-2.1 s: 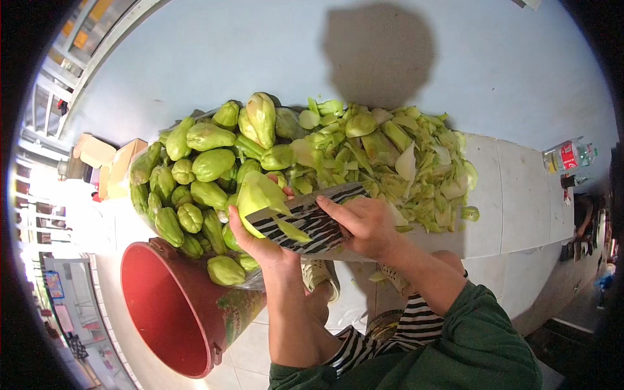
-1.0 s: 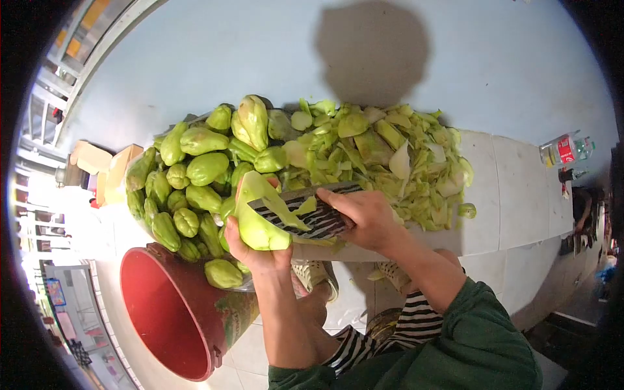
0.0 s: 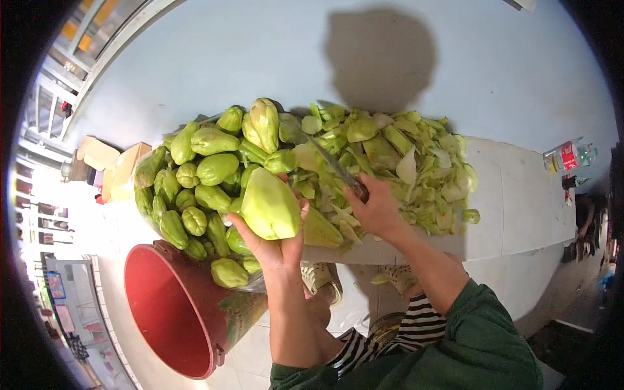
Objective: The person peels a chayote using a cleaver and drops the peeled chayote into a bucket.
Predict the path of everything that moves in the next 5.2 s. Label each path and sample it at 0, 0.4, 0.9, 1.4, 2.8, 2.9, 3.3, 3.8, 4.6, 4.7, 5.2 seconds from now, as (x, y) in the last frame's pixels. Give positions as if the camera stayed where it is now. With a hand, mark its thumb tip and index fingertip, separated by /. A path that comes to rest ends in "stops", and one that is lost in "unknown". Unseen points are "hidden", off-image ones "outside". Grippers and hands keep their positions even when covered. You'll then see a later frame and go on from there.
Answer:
pale green peeled chayote: (270, 205) (274, 205) (277, 206) (275, 204) (273, 212) (271, 210) (287, 215) (279, 215) (271, 205) (267, 206) (274, 208)
steel cleaver: (334, 167) (308, 230) (306, 230) (313, 220) (319, 207) (318, 213) (322, 199) (320, 210) (326, 189) (318, 201) (309, 231)
left hand: (230, 212)/(261, 177) (240, 208)/(276, 185) (246, 208)/(282, 188) (245, 210)/(278, 187) (236, 216)/(264, 181) (240, 216)/(267, 180) (242, 225)/(276, 184) (238, 223)/(267, 187) (225, 216)/(256, 180) (224, 209)/(255, 184) (237, 213)/(274, 191)
right hand: (349, 197)/(349, 174) (336, 239)/(321, 209) (335, 238)/(319, 210) (339, 228)/(326, 201) (342, 220)/(333, 187) (344, 224)/(333, 190) (345, 215)/(339, 181) (347, 220)/(334, 188) (350, 213)/(342, 189) (345, 217)/(336, 187) (336, 241)/(321, 207)

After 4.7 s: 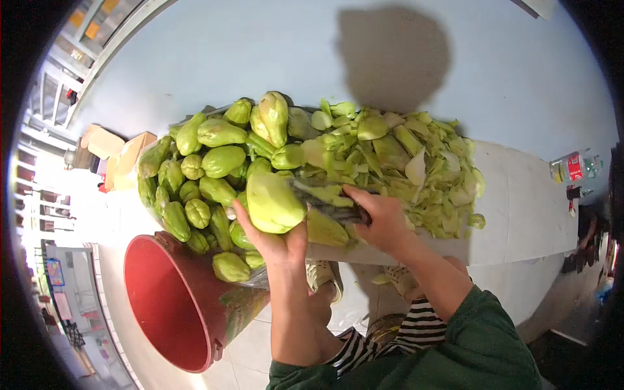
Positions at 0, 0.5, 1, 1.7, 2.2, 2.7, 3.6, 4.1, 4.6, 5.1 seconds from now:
pale green peeled chayote: (274, 202) (282, 204) (277, 204) (277, 203) (277, 204) (281, 204) (297, 220) (281, 202) (289, 200) (287, 198)
steel cleaver: (327, 199) (316, 230) (322, 219) (319, 227) (326, 222) (322, 225) (330, 210) (351, 164) (319, 228) (323, 219)
left hand: (230, 204)/(262, 179) (244, 208)/(282, 186) (243, 208)/(278, 187) (244, 206)/(276, 186) (240, 207)/(272, 180) (251, 213)/(284, 179) (273, 230)/(295, 178) (240, 206)/(280, 170) (254, 202)/(294, 177) (256, 200)/(291, 177)
right hand: (353, 217)/(345, 186) (343, 240)/(330, 205) (349, 227)/(338, 195) (348, 234)/(333, 203) (355, 225)/(342, 197) (352, 231)/(337, 201) (361, 219)/(349, 189) (367, 189)/(366, 175) (348, 231)/(332, 204) (351, 222)/(338, 197)

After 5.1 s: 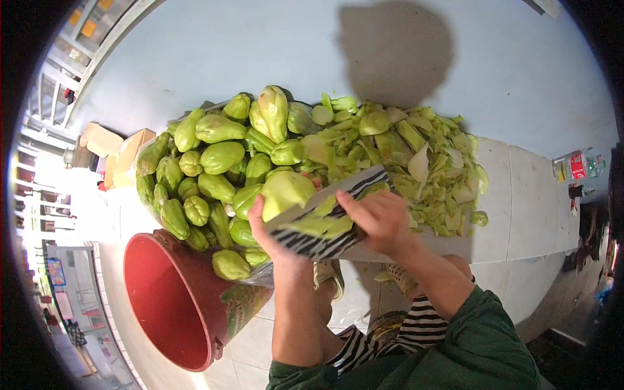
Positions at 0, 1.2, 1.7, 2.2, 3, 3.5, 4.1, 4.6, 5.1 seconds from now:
pale green peeled chayote: (287, 195) (284, 205) (297, 214) (288, 204) (292, 194) (276, 202) (280, 205) (294, 212) (300, 218)
steel cleaver: (325, 216) (331, 209) (334, 193) (353, 167) (320, 222) (330, 205) (335, 197) (333, 205) (338, 193)
left hand: (254, 198)/(291, 173) (261, 208)/(289, 171) (273, 217)/(297, 177) (252, 211)/(291, 169) (261, 195)/(300, 178) (246, 199)/(274, 175) (247, 204)/(277, 176) (262, 210)/(283, 183) (272, 220)/(289, 182)
right hand: (353, 220)/(340, 194) (358, 217)/(347, 188) (360, 210)/(351, 180) (370, 191)/(367, 175) (352, 223)/(339, 197) (359, 213)/(348, 186) (363, 211)/(353, 183) (364, 218)/(351, 189) (362, 210)/(354, 185)

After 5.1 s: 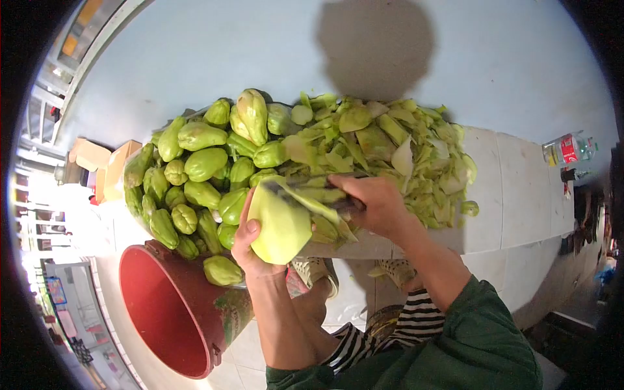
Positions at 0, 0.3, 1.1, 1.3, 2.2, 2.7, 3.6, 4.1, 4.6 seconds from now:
pale green peeled chayote: (279, 221) (269, 213) (272, 193) (265, 207) (264, 211) (265, 215) (267, 193) (267, 192) (268, 207)
steel cleaver: (317, 193) (325, 175) (306, 217) (317, 199) (312, 201) (311, 201) (303, 218) (307, 211) (316, 193)
left hand: (250, 226)/(268, 186) (237, 218)/(265, 176) (240, 205)/(271, 171) (230, 210)/(258, 172) (232, 213)/(259, 174) (228, 217)/(253, 188) (235, 200)/(264, 179) (240, 200)/(271, 181) (233, 212)/(258, 186)
right hand: (343, 209)/(332, 184) (351, 200)/(341, 174) (338, 216)/(327, 187) (345, 204)/(335, 173) (343, 209)/(329, 181) (342, 208)/(330, 182) (333, 219)/(322, 192) (336, 216)/(324, 188) (340, 206)/(332, 174)

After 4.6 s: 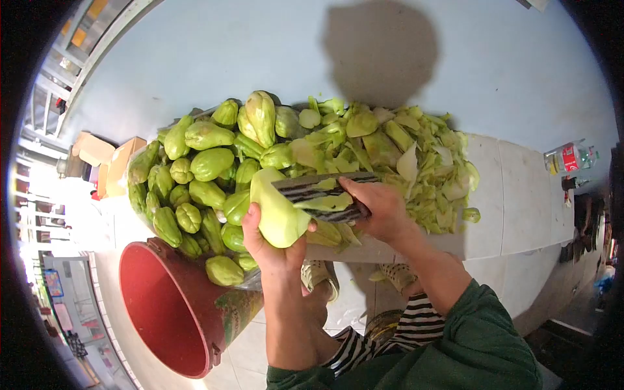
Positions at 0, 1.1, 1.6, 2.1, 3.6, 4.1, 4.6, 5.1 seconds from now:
steel cleaver: (325, 196) (318, 203) (315, 212) (336, 171) (316, 213) (318, 204) (314, 218) (320, 188)
left hand: (242, 212)/(268, 187) (236, 206)/(262, 181) (236, 210)/(268, 183) (226, 207)/(271, 167) (246, 204)/(279, 177) (241, 209)/(272, 176) (253, 207)/(273, 173) (249, 208)/(282, 180)
right hand: (347, 209)/(341, 177) (347, 211)/(336, 187) (345, 220)/(334, 195) (354, 194)/(356, 181) (347, 220)/(342, 205) (353, 212)/(349, 198) (350, 221)/(350, 209) (355, 205)/(355, 188)

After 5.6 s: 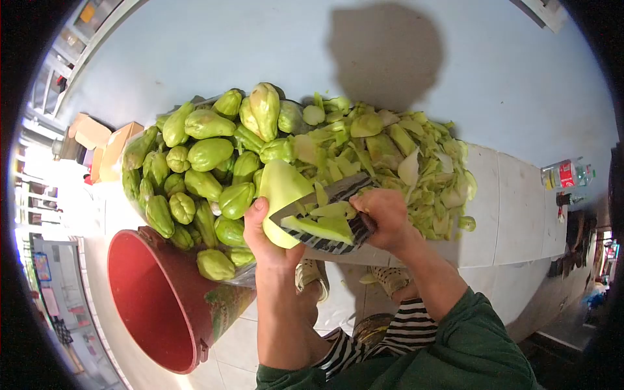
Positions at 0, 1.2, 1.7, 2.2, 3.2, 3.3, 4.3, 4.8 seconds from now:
pale green peeled chayote: (285, 202) (278, 204) (320, 225) (344, 219) (313, 186) (315, 188) (293, 190) (294, 193)
steel cleaver: (324, 214) (341, 157) (358, 167) (390, 193) (342, 233) (343, 230) (347, 201) (352, 200)
left hand: (244, 198)/(275, 176) (236, 197)/(277, 170) (304, 223)/(304, 165) (352, 233)/(351, 171) (279, 179)/(320, 161) (282, 183)/(324, 165) (266, 178)/(294, 156) (269, 181)/(292, 153)
right hand: (353, 217)/(353, 204) (361, 188)/(371, 169) (370, 189)/(373, 176) (404, 209)/(405, 199) (368, 248)/(361, 227) (365, 247)/(358, 222) (369, 221)/(364, 192) (373, 221)/(370, 191)

